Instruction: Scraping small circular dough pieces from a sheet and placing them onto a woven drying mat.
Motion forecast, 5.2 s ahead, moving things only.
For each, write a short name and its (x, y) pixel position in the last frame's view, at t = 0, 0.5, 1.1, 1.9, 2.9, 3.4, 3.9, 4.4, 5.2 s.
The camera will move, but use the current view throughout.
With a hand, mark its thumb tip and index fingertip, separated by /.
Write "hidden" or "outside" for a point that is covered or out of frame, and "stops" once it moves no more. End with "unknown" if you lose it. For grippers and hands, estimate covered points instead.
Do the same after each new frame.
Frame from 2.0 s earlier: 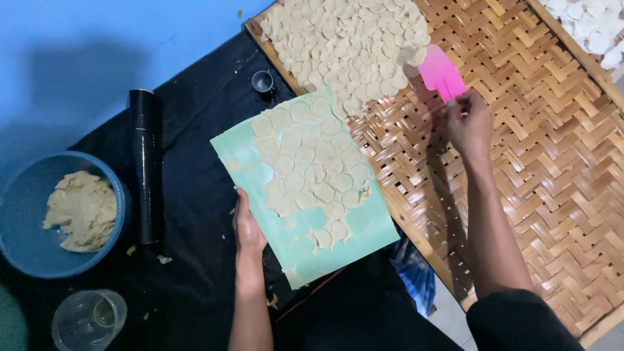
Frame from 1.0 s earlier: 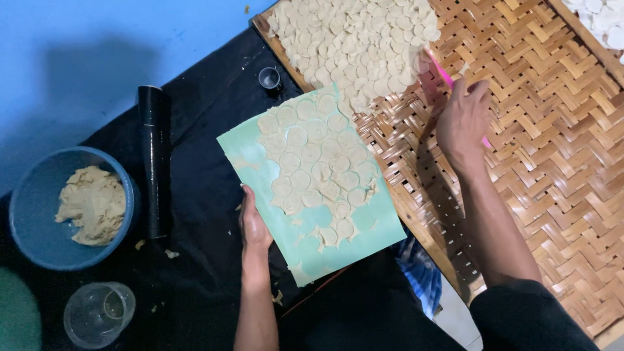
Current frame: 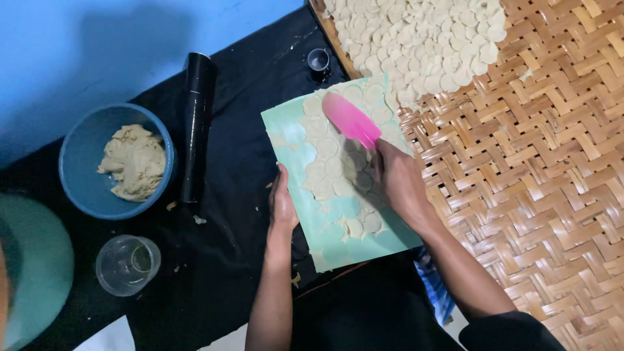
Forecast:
pink spatula: (359, 127) (363, 129) (355, 118) (348, 122) (273, 100) (329, 60) (445, 57) (511, 4) (510, 39)
round dough piece: (313, 106) (313, 106) (313, 106) (311, 106) (311, 108) (311, 109) (425, 103) (494, 56) hidden
right hand: (377, 155)/(375, 144) (380, 157)/(380, 146) (370, 148)/(370, 138) (361, 143)/(363, 143) (296, 125)/(302, 116) (322, 102)/(322, 97) (433, 99)/(438, 100) (507, 48)/(518, 50) (512, 70)/(509, 84)

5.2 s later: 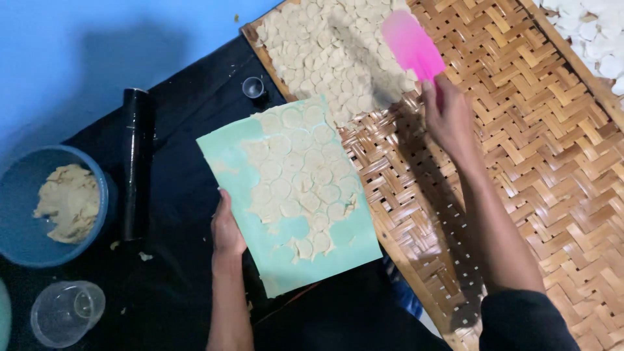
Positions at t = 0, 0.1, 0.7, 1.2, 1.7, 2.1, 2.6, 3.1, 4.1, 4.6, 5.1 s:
pink spatula: (419, 55) (404, 87) (329, 160) (331, 149) (311, 151) (284, 180) (304, 174) (309, 172) (325, 162) (318, 162) (389, 134)
green plastic sheet: (293, 194) (297, 192) (313, 187) stops
round dough piece: hidden hidden (289, 140) (289, 140) (289, 140) (289, 140) (289, 140) (289, 140) (289, 140) (288, 141) (361, 106)
left hand: (222, 190)/(240, 176) (227, 185)/(245, 171) (257, 170)/(266, 153) stops
right hand: (425, 84)/(428, 96) (415, 116)/(415, 124) (341, 190)/(345, 176) (341, 181)/(345, 169) (323, 183)/(325, 169) (314, 210)/(302, 182) (327, 206)/(320, 182) (330, 206)/(322, 176) (337, 196)/(338, 182) (332, 191)/(333, 182) (396, 161)/(403, 155)

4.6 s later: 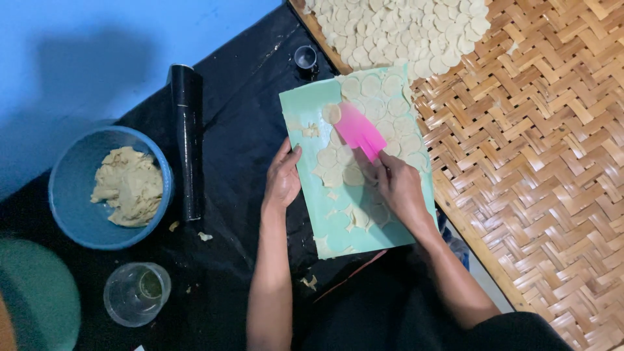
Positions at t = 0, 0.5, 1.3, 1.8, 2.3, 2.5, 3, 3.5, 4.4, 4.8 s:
pink spatula: (363, 135) (440, 101) (503, 56) (396, 117) (385, 121) (391, 124) (384, 114) (379, 108) (322, 107) (310, 86)
round dough piece: (332, 113) (413, 70) (484, 39) stops
left hand: (298, 148)/(305, 131) (296, 148)/(303, 129) (296, 149)/(301, 129) (294, 149)/(299, 131) (295, 150)/(300, 131) (294, 149)/(301, 131) (294, 150)/(301, 133) (295, 150)/(301, 131) (294, 149)/(277, 118) (294, 150)/(277, 117)
right hand: (379, 164)/(379, 155) (449, 130)/(454, 123) (501, 100)/(523, 64) (409, 152)/(412, 141) (396, 156)/(398, 142) (404, 159)/(404, 143) (396, 149)/(396, 139) (393, 137)/(393, 128) (349, 133)/(349, 119) (330, 118)/(341, 109)

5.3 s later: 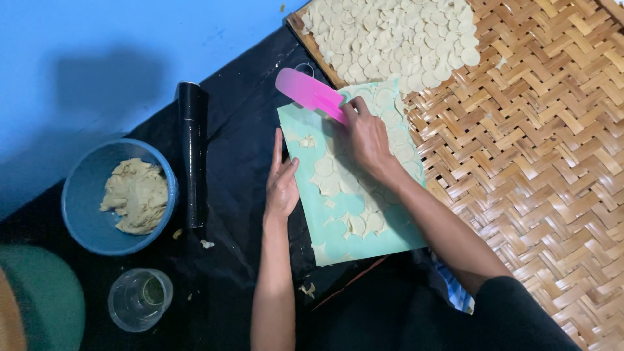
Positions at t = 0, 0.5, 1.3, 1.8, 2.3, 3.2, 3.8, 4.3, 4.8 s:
pink spatula: (317, 96) (299, 101) (461, 49) (483, 29) (393, 131) (384, 134) (376, 131) (381, 115) (502, 62)
round dough piece: hidden (306, 147) (450, 91) (464, 69) (470, 69) stops
round dough piece: hidden hidden (350, 122) (350, 122) (350, 122) (350, 122) (343, 118) (348, 95) (478, 36)
left hand: (297, 161)/(280, 130) (301, 162)/(301, 147) (300, 160)/(297, 137) (299, 161)/(279, 132) (297, 157)/(300, 138) (297, 158)/(298, 138) (297, 159)/(294, 136) (298, 159)/(280, 129) (299, 158)/(289, 134)
right hand: (337, 125)/(342, 110) (309, 146)/(312, 145) (453, 94)/(460, 82) (471, 66)/(483, 59) (413, 158)/(416, 147) (397, 156)/(401, 156) (395, 148)/(395, 145) (396, 141)/(387, 145) (503, 85)/(503, 93)

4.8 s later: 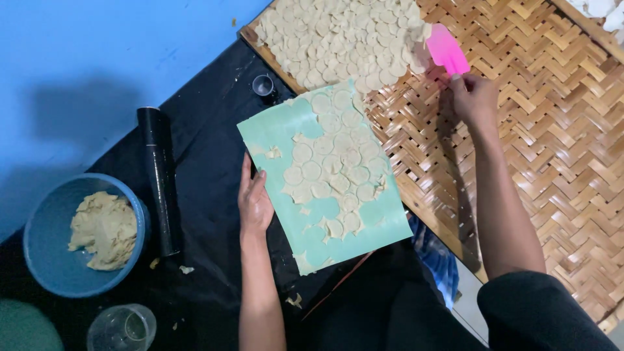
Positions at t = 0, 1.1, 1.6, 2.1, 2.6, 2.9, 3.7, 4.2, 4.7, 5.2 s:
pink spatula: (449, 55) (365, 109) (359, 114) (353, 117) (454, 40) (456, 38) (428, 72) (417, 112) (415, 109) (412, 107)
green plastic sheet: (326, 177) (325, 176) (325, 177) (326, 178) (324, 177) (326, 176) (324, 174) (338, 163) (337, 163) (336, 169)
round dough piece: (322, 103) (322, 103) (322, 103) (317, 104) (425, 20) (422, 23) (428, 25) hidden hidden hidden
left hand: (264, 172)/(253, 148) (263, 171)/(266, 151) (263, 171)/(265, 151) (263, 173)/(264, 153) (263, 172)/(262, 150) (263, 171)/(263, 150) (261, 169)/(259, 148) (277, 140)/(287, 131) (274, 142)/(282, 133) (275, 149)/(281, 140)
right hand: (454, 76)/(455, 84) (381, 135)/(384, 126) (377, 135)/(376, 129) (376, 142)/(374, 134) (461, 63)/(468, 61) (464, 57)/(470, 51) (437, 104)/(438, 96) (426, 144)/(433, 133) (421, 138)/(425, 129) (421, 134)/(423, 128)

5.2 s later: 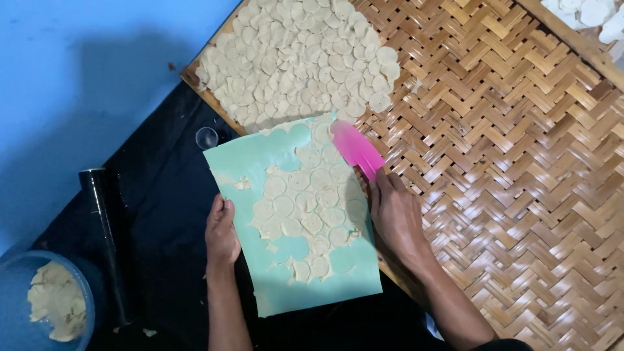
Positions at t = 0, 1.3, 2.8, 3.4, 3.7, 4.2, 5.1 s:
pink spatula: (363, 154) (385, 150) (426, 60) (410, 80) (367, 160) (369, 149) (372, 164)
green plastic sheet: (296, 214) (323, 202) (327, 197) (326, 198) (320, 200) stops
round dough piece: (323, 134) (357, 124) (398, 40) hidden hidden hidden hidden
left hand: (229, 201)/(238, 189) (262, 176)/(271, 163) (261, 177)/(270, 164) (260, 177)/(269, 163) (255, 178)/(267, 165) stops
right hand: (373, 184)/(377, 175) (390, 177)/(393, 175) (433, 82)/(436, 79) (418, 111)/(422, 108) (377, 189)/(385, 179) (380, 175)/(387, 163) (382, 191)/(385, 184)

